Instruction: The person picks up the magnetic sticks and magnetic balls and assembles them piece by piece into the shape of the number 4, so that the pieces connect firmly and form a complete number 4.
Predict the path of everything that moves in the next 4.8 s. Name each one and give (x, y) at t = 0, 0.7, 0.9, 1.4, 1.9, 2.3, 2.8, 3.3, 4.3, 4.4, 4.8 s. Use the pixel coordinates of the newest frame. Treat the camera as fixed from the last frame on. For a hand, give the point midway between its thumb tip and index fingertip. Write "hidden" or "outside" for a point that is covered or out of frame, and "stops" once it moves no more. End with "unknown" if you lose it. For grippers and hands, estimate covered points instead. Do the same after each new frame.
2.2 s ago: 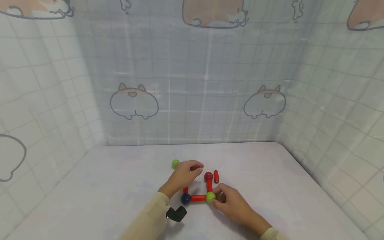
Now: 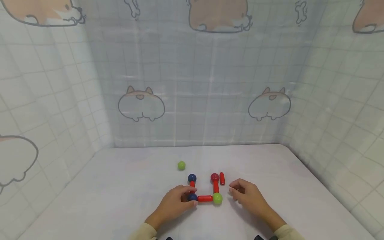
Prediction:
red magnetic stick: (222, 179) (222, 179) (222, 179) (221, 177) (222, 177) (225, 178) (226, 185) (228, 198) (221, 207) stops
right hand: (224, 190) (222, 178) (220, 175) (216, 176) (215, 178) (218, 178) (220, 183) (221, 196) (213, 204) stops

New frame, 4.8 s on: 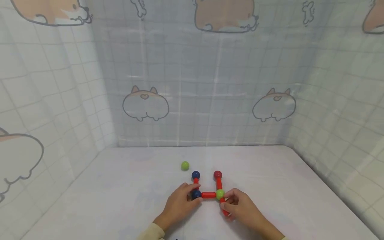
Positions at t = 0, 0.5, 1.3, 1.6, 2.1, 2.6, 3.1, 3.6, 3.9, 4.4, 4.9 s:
left hand: (197, 196) (196, 195) (196, 193) (195, 193) (192, 190) (187, 178) (179, 166) stops
right hand: (216, 204) (216, 202) (215, 195) (212, 195) stops

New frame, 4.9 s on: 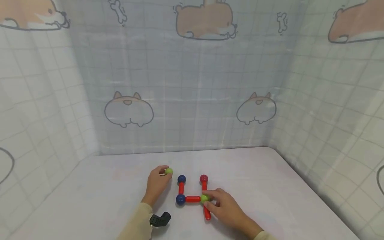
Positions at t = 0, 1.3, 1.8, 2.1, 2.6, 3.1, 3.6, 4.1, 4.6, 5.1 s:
green magnetic ball: (169, 173) (182, 197) (196, 209) (199, 215) (199, 217) (200, 216) (202, 220) (204, 224) (207, 225) (208, 225)
left hand: (163, 172) (182, 195) (194, 210) (197, 216) (199, 219) (199, 219) (202, 223) (203, 228) (206, 230) (207, 229)

